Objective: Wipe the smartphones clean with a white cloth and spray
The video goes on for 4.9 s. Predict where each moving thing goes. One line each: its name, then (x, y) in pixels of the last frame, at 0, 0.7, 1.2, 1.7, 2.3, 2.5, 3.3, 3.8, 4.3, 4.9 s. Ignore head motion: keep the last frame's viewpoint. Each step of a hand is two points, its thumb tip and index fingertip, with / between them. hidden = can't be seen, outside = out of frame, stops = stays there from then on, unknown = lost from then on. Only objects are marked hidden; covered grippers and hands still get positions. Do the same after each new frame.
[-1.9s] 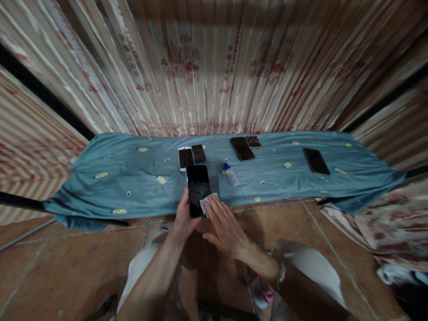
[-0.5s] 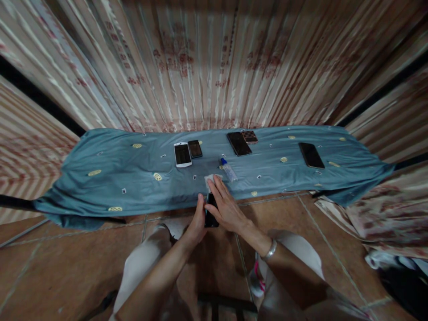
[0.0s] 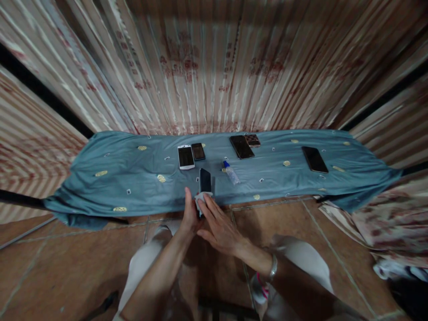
black smartphone: (205, 190) (197, 186) (210, 196) (214, 197) (214, 203) (214, 201) (199, 190) (205, 193) (217, 202) (218, 206)
white cloth: (203, 200) (204, 205) (214, 193) (208, 195) (223, 181) (223, 179) (210, 204) (207, 213) (211, 197) (222, 185)
left hand: (187, 188)/(209, 193) (186, 185)/(205, 183) (200, 193)/(214, 189) (197, 193)/(214, 191) (207, 198)/(220, 196) (205, 196)/(218, 194) (187, 187)/(208, 185) (187, 189)/(213, 190) (203, 195)/(219, 190) (206, 196)/(224, 196)
right hand: (197, 232)/(198, 201) (198, 238)/(198, 209) (208, 219)/(209, 194) (204, 220)/(203, 197) (219, 196)/(222, 176) (226, 189)/(222, 175) (217, 214)/(207, 199) (213, 217)/(204, 213) (218, 203)/(208, 191) (228, 191)/(219, 182)

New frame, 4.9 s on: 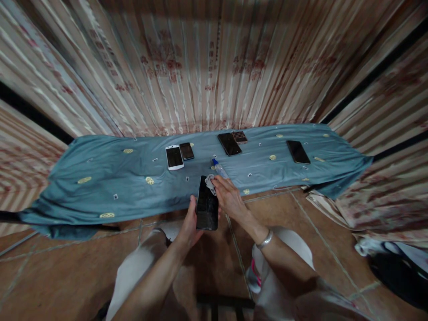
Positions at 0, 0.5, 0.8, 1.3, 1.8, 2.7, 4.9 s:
black smartphone: (207, 203) (199, 194) (196, 192) (202, 193) (208, 207) (208, 204) (184, 184)
white cloth: (211, 183) (193, 206) (192, 213) (195, 213) (203, 193) (221, 185) (207, 213)
left hand: (195, 195)/(213, 193) (184, 192)/(205, 190) (177, 190)/(205, 188) (182, 192)/(210, 195) (203, 199)/(214, 200) (203, 198)/(214, 203) (190, 188)/(178, 174)
right hand: (217, 188)/(208, 180) (199, 214)/(191, 203) (202, 221)/(191, 213) (205, 223)/(189, 214) (212, 200)/(201, 189) (219, 185)/(217, 188) (206, 206)/(199, 207)

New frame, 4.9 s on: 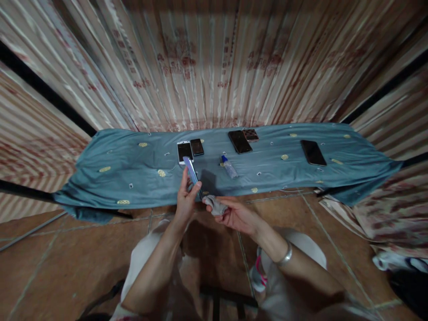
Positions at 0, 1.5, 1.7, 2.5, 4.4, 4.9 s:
black smartphone: (193, 177) (210, 199) (212, 207) (211, 204) (194, 181) (198, 187)
white cloth: (215, 206) (204, 200) (209, 197) (225, 186) hidden (211, 192)
left hand: (199, 181)/(188, 168) (200, 193)/(209, 203) (210, 198)/(217, 203) (208, 202)/(216, 199) (191, 180)/(196, 176) (183, 182)/(205, 181)
right hand: (214, 199)/(207, 200) (207, 214)/(195, 208) (215, 198)/(204, 191) (222, 178)/(221, 184) unknown

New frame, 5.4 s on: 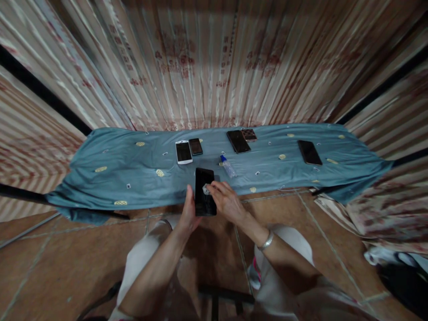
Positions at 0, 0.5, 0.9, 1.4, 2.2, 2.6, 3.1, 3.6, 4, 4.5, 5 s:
black smartphone: (205, 192) (211, 204) (200, 189) (202, 192) (206, 198) (213, 197) (203, 191) (208, 192) (202, 193) (208, 205) (205, 197)
white cloth: (207, 189) (208, 181) (194, 206) (207, 191) (207, 187) (213, 186) (203, 189) (201, 180) (196, 196) (205, 180) (212, 175)
left hand: (191, 185)/(211, 185) (198, 190)/(217, 190) (182, 185)/(208, 185) (187, 185)/(208, 185) (196, 190)/(209, 186) (203, 189)/(215, 186) (189, 180)/(208, 182) (195, 185)/(207, 186) (188, 189)/(203, 193) (200, 192)/(209, 192) (194, 188)/(210, 190)
right hand: (212, 193)/(203, 188) (213, 187)/(203, 181) (201, 211)/(188, 207) (213, 195)/(202, 191) (215, 195)/(202, 185) (222, 195)/(210, 183) (210, 198)/(198, 188) (208, 187)/(198, 177) (203, 202)/(191, 193) (210, 188)/(200, 178) (219, 181)/(209, 171)

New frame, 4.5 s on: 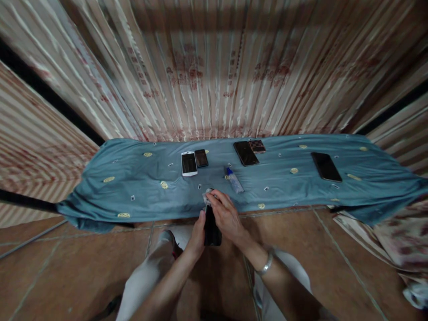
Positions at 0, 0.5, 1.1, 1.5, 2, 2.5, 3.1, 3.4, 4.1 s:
black smartphone: (212, 223) (209, 214) (201, 214) (191, 203) (189, 203) (200, 210) (210, 221) (208, 218) (198, 210)
white cloth: (209, 196) (217, 191) (199, 200) (188, 223) (188, 225) (196, 212) (210, 195) (216, 195) (209, 205)
left hand: (204, 209)/(213, 208) (197, 204)/(214, 206) (190, 204)/(206, 203) (174, 203)/(193, 204) (172, 201)/(197, 196) (182, 203)/(204, 206) (205, 212)/(214, 214) (204, 212)/(212, 213) (192, 202)/(204, 206)
right hand: (214, 205)/(203, 193) (224, 197)/(214, 185) (206, 212)/(193, 198) (197, 229)/(181, 222) (199, 233)/(184, 228) (203, 224)/(189, 215) (214, 200)/(207, 188) (216, 196)/(213, 190) (206, 205)/(206, 212)

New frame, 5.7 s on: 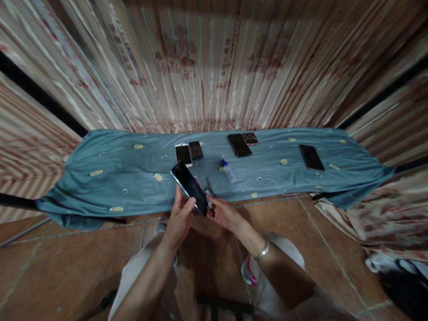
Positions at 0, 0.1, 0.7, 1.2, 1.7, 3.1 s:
black smartphone: (190, 187) (191, 189) (192, 191) (193, 193) (202, 195) (213, 218)
white cloth: (209, 200) (211, 198) (207, 212) (221, 203) (200, 220) (219, 186)
left hand: (196, 196)/(186, 177) (200, 201)/(188, 179) (204, 205)/(195, 186) (187, 190)/(197, 187) (192, 193)/(209, 198) (214, 213)/(217, 200)
right hand: (207, 197)/(207, 202) (209, 196)/(209, 201) (209, 206)/(207, 212) (223, 207)/(216, 208) (211, 225)/(195, 217) (222, 189)/(214, 181)

